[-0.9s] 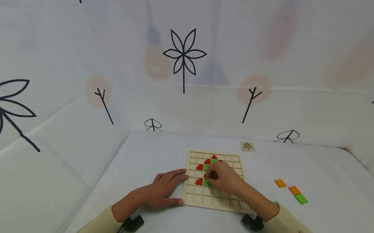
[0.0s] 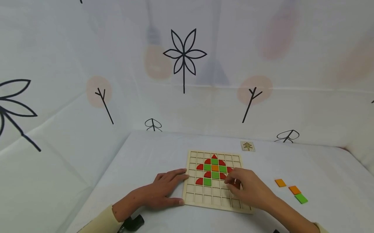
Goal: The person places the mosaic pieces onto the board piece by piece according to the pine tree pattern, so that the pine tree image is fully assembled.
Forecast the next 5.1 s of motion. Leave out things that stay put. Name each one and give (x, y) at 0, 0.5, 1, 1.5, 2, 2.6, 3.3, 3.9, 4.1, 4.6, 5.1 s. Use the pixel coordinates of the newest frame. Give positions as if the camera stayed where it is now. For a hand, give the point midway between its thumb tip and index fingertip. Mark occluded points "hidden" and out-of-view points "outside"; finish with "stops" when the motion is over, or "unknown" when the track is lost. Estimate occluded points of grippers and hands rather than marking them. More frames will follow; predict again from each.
green square mosaic tile: (276, 206) (276, 206) (276, 206) (275, 208) (275, 211) (264, 206) (240, 188) (225, 180) (224, 182) stops
right hand: (232, 187) (255, 190) (275, 202) (280, 210) (281, 213) (271, 206) (246, 188) (231, 178) (229, 179) (229, 182) (228, 184)

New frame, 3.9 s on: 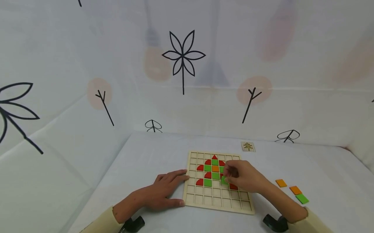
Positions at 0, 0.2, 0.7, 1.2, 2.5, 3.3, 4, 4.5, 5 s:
right hand: (231, 179) (230, 180) (229, 183) (228, 185) (253, 184) (286, 182) (287, 185) (287, 186) (284, 187)

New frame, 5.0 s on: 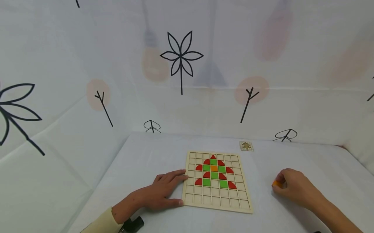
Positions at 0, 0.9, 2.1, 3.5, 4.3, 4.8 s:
orange square mosaic tile: (276, 184) (254, 182) (218, 181) (215, 183) stops
right hand: (282, 185) (259, 185) (223, 184) (230, 185) (291, 188) unknown

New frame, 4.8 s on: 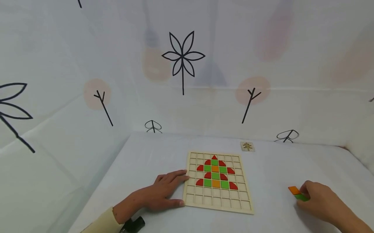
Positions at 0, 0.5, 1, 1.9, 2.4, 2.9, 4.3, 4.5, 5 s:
green square mosaic tile: (295, 197) (292, 197) (290, 198) (241, 188) (223, 189) (218, 192) stops

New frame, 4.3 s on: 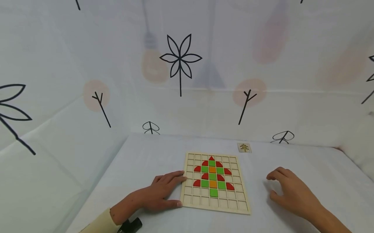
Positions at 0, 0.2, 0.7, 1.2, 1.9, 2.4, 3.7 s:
orange square mosaic tile: (286, 189) (286, 189) (287, 190) (283, 191) (254, 192) (232, 196) (214, 201)
right hand: (276, 188) (284, 188) (291, 192) (287, 195) (258, 196) (237, 200) (218, 205)

